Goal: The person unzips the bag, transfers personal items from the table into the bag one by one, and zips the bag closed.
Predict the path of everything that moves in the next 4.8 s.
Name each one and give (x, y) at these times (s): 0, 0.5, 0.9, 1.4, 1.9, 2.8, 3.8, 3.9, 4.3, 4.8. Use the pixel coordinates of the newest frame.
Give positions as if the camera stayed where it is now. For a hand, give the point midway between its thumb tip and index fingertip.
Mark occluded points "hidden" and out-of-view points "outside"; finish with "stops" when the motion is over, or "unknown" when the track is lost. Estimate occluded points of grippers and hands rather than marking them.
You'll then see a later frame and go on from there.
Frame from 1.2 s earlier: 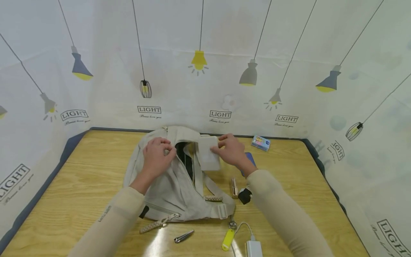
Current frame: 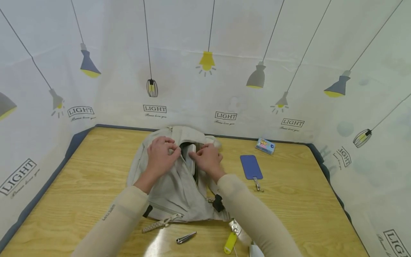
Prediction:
beige sling bag: (175, 183) (174, 183) (174, 183) (173, 183) (173, 182) (173, 183) (180, 157) (181, 157) (181, 160) (185, 160)
left hand: (181, 150) (179, 150) (179, 150) (180, 151) (179, 151) (177, 152) (162, 115) (163, 115) (170, 122) (188, 151)
right hand: (194, 155) (192, 155) (189, 155) (189, 162) (198, 162) (198, 169) (197, 132) (198, 130) (196, 131) (199, 126)

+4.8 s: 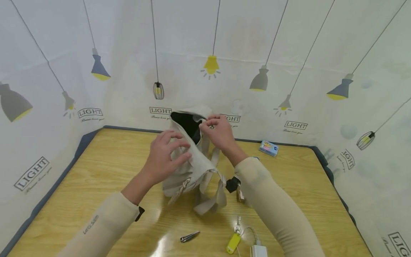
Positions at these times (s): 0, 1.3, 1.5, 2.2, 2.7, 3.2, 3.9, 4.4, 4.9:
beige sling bag: (190, 160) (190, 156) (189, 156) (190, 157) (189, 158) (185, 159) (181, 155) stops
left hand: (192, 151) (194, 148) (191, 146) (198, 154) (196, 150) (189, 145) (185, 139) (184, 143) (183, 143)
right hand: (203, 127) (211, 133) (213, 134) (213, 139) (208, 143) (204, 148) (197, 142) (198, 142) (194, 145)

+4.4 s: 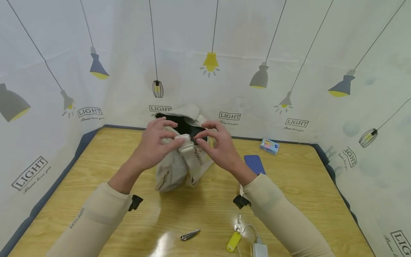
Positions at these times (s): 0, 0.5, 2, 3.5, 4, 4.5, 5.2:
beige sling bag: (180, 154) (181, 154) (181, 154) (188, 154) (192, 156) stops
left hand: (183, 142) (182, 142) (171, 146) (174, 133) (198, 134) (195, 134) (174, 133)
right hand: (197, 141) (193, 143) (196, 137) (207, 129) (208, 131) (220, 129) (224, 130)

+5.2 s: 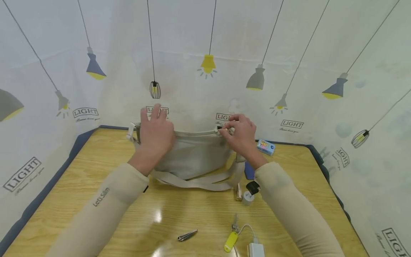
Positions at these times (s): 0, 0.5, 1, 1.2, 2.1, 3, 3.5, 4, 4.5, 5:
beige sling bag: (189, 156) (186, 162) (192, 170) (192, 171) (192, 173) (191, 172) (191, 173) (190, 175) (190, 176) (192, 180)
left hand: (171, 134) (176, 152) (201, 156) (203, 142) (203, 139) (197, 138) (197, 138) (200, 141) (198, 143) (201, 147)
right hand: (221, 130) (218, 120) (215, 122) (214, 125) (215, 140) (232, 137) (238, 136) (238, 138) (229, 142) (215, 140)

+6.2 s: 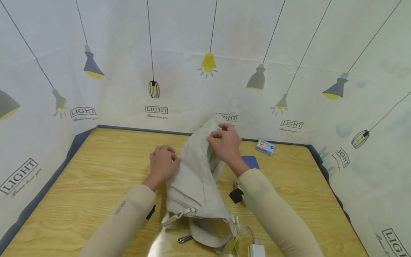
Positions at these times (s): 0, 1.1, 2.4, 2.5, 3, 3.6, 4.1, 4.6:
beige sling bag: (196, 177) (191, 185) (190, 191) stops
left hand: (181, 158) (178, 163) (197, 150) (198, 149) (204, 146) (205, 148) (203, 150) (201, 151)
right hand: (211, 137) (217, 158) (209, 156) stops

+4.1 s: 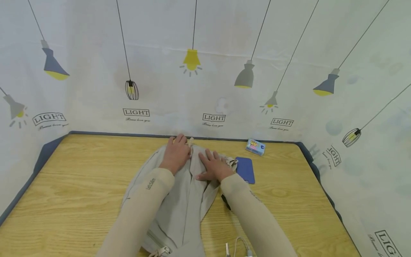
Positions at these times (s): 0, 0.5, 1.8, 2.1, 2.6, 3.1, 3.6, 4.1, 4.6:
left hand: (191, 154) (188, 155) (185, 158) (188, 159) (188, 157) (188, 164) (189, 169) stops

